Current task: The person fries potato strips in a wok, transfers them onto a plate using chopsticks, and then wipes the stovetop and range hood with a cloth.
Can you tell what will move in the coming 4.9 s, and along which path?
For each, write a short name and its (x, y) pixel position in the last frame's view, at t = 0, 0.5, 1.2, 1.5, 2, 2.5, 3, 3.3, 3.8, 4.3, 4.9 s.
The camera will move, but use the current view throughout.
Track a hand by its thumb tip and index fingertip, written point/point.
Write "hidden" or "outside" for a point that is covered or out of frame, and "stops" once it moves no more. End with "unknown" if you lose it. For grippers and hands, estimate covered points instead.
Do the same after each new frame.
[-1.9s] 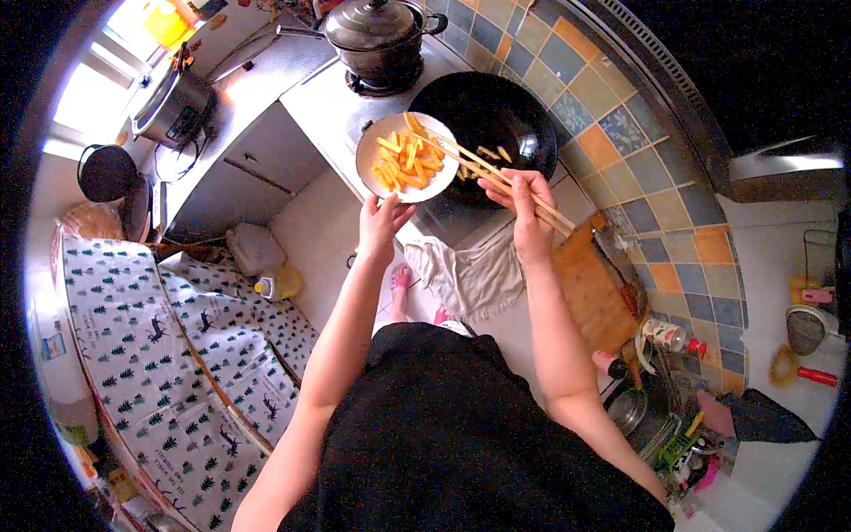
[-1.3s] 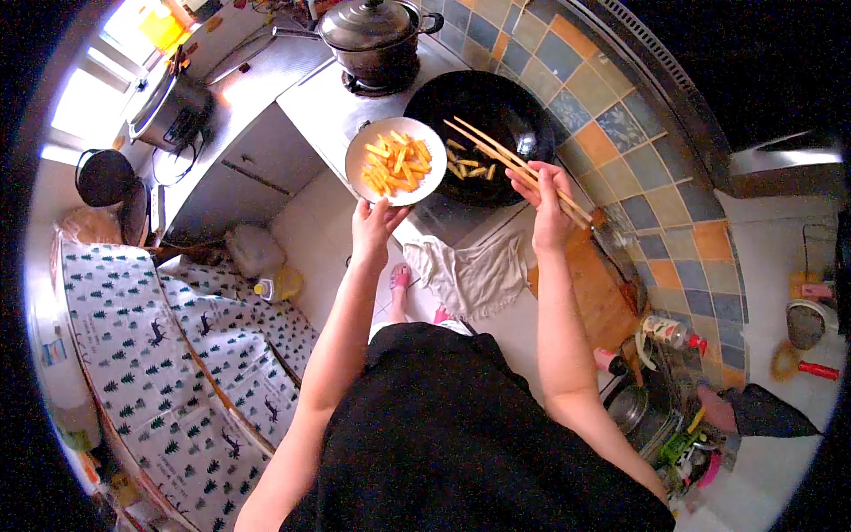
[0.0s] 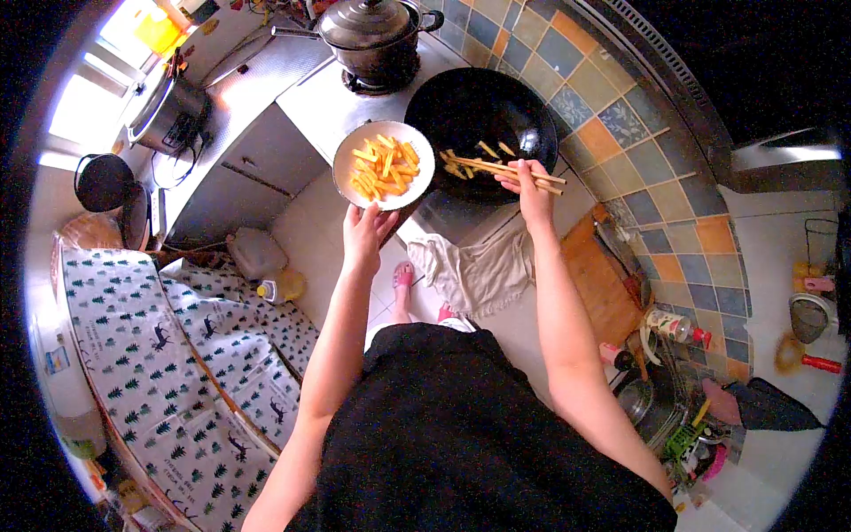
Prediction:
pair of wooden chopsticks: (505, 172) (503, 171) (503, 177) (506, 174) (501, 177) (499, 177) (502, 178) (494, 172) (495, 170) (522, 165) (522, 179)
small bunch of fried potato strips: hidden hidden hidden (440, 162) (448, 157) (438, 160) (432, 165) (426, 154) (429, 148) (442, 123) hidden
right hand: (522, 160)/(512, 164) (517, 161)/(506, 164) (525, 168)/(508, 170) (534, 167)/(517, 169) (524, 168)/(510, 169) (518, 166)/(504, 168) (529, 167)/(511, 172) (519, 163)/(502, 167) (520, 164)/(503, 165) (559, 164)/(538, 162) (557, 183)/(540, 179)

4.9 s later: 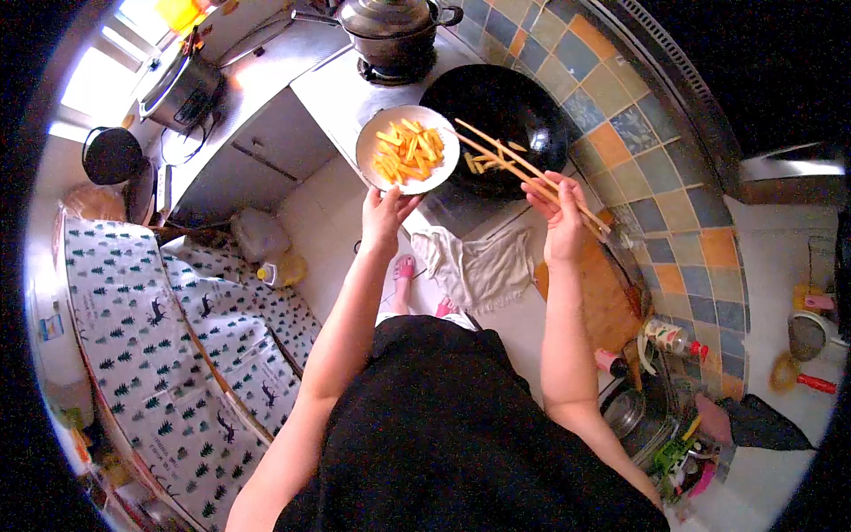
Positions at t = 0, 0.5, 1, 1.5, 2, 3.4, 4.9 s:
white plate of fries: (407, 149) (398, 152) (399, 152) (428, 202) (453, 253) (457, 238) (459, 234)
pair of wooden chopsticks: (532, 174) (532, 192) (526, 191) (528, 184) (534, 189) (536, 199) (553, 224)
small bunch of fried potato strips: (479, 162) (479, 162) (484, 168) (488, 174) (468, 181) (467, 180) (464, 188)
left hand: (396, 188)/(397, 180) (388, 190)/(387, 183) (389, 189)/(389, 183) (404, 242)/(406, 230) (432, 287)/(432, 275) (439, 270)/(438, 262) (441, 266)/(439, 258)
right hand: (567, 181)/(550, 176) (550, 185)/(539, 182) (542, 187)/(533, 188) (541, 176)/(534, 182) (557, 176)/(545, 181) (566, 194)/(550, 195) (590, 221)/(573, 221)

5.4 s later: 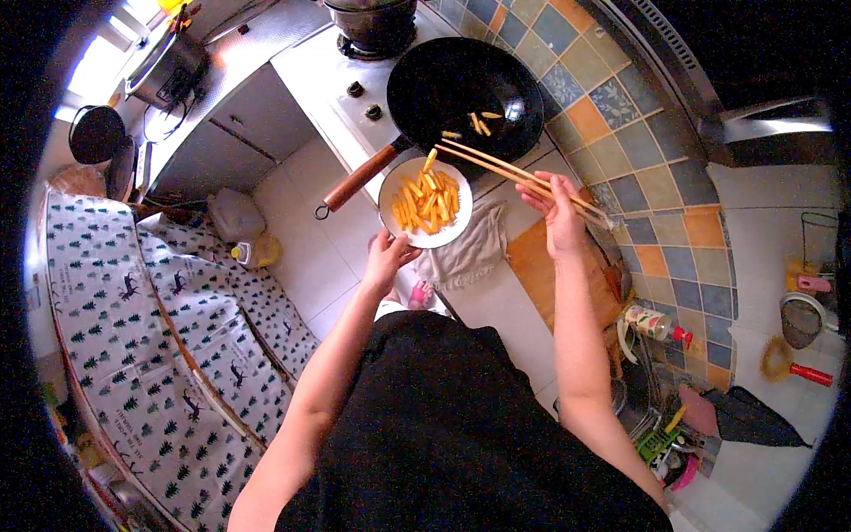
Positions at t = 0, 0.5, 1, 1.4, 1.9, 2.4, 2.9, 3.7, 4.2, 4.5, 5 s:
white plate of fries: (425, 202) (420, 214) (421, 189) (410, 197) (423, 202) (424, 208) (424, 209) (428, 207) (428, 203) (428, 198) (434, 148)
pair of wooden chopsticks: (524, 181) (521, 189) (543, 169) (533, 160) (529, 145) (523, 146) (511, 154) (504, 156) (490, 169) (497, 161) (532, 177)
small bunch of fried potato strips: (480, 124) (480, 124) (480, 124) (480, 124) (482, 120) (466, 124) (435, 136) (436, 129) (431, 142) (436, 131) (427, 115)
left hand: (405, 234)/(406, 224) (396, 246)/(399, 236) (399, 226)/(400, 218) (386, 235)/(389, 225) (398, 239)/(401, 227) (400, 243)/(401, 232) (400, 243)/(401, 230) (405, 243)/(408, 233) (406, 237)/(409, 228) (407, 233)/(409, 223) (416, 184)/(417, 175)
right hand: (558, 175)/(540, 175) (565, 187)/(547, 185) (578, 177)/(562, 170) (551, 160)/(541, 154) (544, 140)/(535, 139) (541, 139)/(529, 142) (535, 142)/(520, 148) (523, 147)/(510, 149) (501, 158)/(491, 161) (510, 152)/(498, 154) (549, 171)/(531, 167)

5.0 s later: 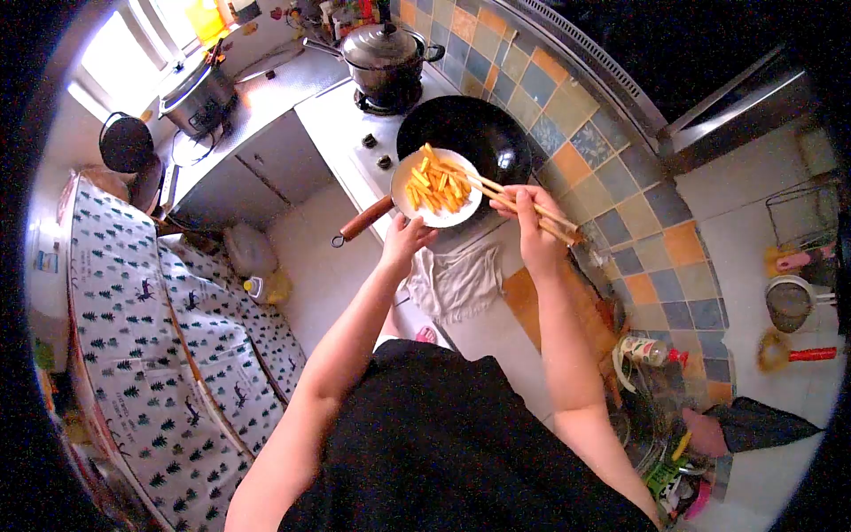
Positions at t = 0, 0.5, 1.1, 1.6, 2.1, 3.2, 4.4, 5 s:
white plate of fries: (436, 188) (440, 160) (407, 155) (399, 150) (399, 162) (407, 232) (530, 314) (547, 299)
pair of wooden chopsticks: (511, 198) (507, 205) (505, 191) (489, 191) (495, 197) (483, 208) (588, 375) (595, 354)
single fried potato strip: hidden hidden (448, 179) (454, 165) (461, 166) (428, 174) hidden hidden
left hand: (421, 217)/(422, 211) (425, 190)/(426, 184) (394, 184)/(396, 180) (386, 182)/(389, 177) (385, 195)/(385, 188) (386, 262)/(390, 256) (507, 337)/(507, 331) (532, 320)/(530, 315)
right hand: (523, 191)/(510, 191) (521, 193)/(507, 194) (523, 183)/(514, 182) (502, 184)/(494, 184) (501, 193)/(496, 195) (492, 213)/(485, 210) (606, 387)/(597, 377) (604, 380)/(606, 364)

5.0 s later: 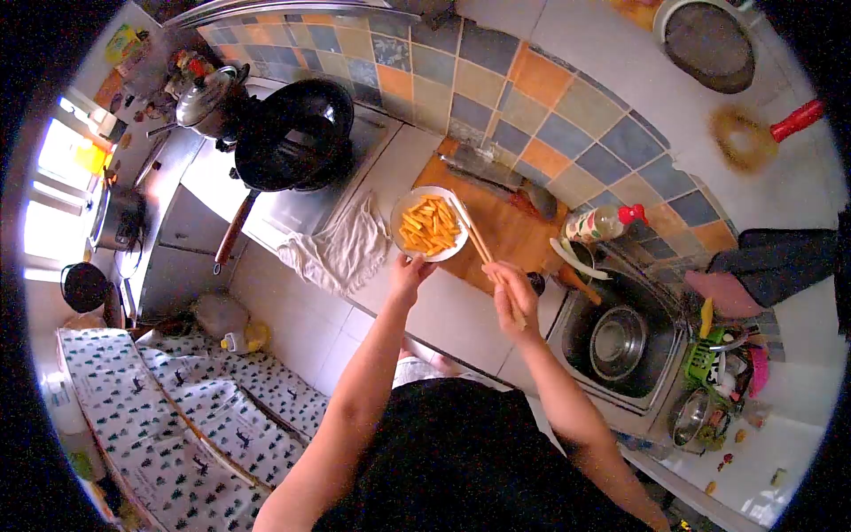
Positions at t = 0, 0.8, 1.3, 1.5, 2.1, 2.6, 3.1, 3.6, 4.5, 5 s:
pair of wooden chopsticks: (487, 258) (420, 233) (420, 221) stops
white cloth: (339, 249) (339, 249) (339, 249) (339, 249) (338, 251) (350, 246) (317, 270) (350, 250) (381, 133) (359, 176)
left hand: (420, 253)/(420, 249) (373, 264)/(373, 262) (336, 272)/(334, 262) (335, 274)/(333, 262) (316, 289)/(313, 272) (310, 246)/(308, 233) (278, 248)/(278, 246) (318, 260)/(327, 240) (345, 204)/(355, 179) (317, 235)/(328, 210)
right hand: (497, 286)/(494, 264) (423, 258)/(413, 237) (428, 257)/(415, 229) (406, 266)/(396, 231) (351, 292)/(354, 272) (339, 273)/(346, 264) (317, 262)/(325, 258) (317, 256)/(345, 250) (364, 131)/(379, 113) (348, 163)/(355, 143)

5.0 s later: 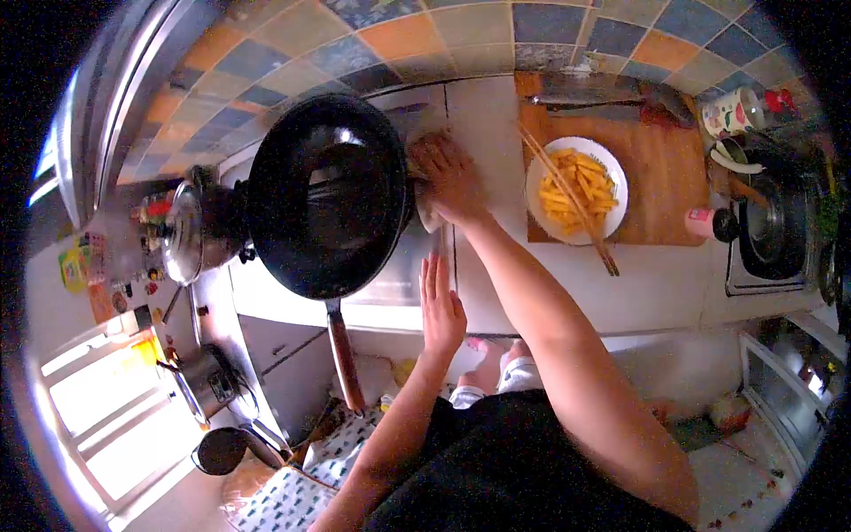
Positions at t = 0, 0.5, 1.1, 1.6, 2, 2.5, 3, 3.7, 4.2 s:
white cloth: (436, 180) (410, 273) (400, 283) (351, 297) (303, 301) (243, 266) (258, 264) (271, 276) (291, 233)
left hand: (448, 295)/(443, 259) (408, 374)/(394, 350) (350, 361)/(334, 339) (324, 344)/(311, 321) (280, 341)/(270, 320) (226, 315)/(220, 302) (234, 294)/(225, 278) (250, 310)/(249, 288) (242, 276)/(250, 256)
right hand: (421, 181)/(412, 150) (392, 294)/(385, 268) (383, 306)/(374, 280) (338, 317)/(341, 291) (290, 319)/(289, 298) (235, 286)/(227, 269) (241, 286)/(233, 268) (261, 298)/(262, 278) (276, 242)/(278, 225)

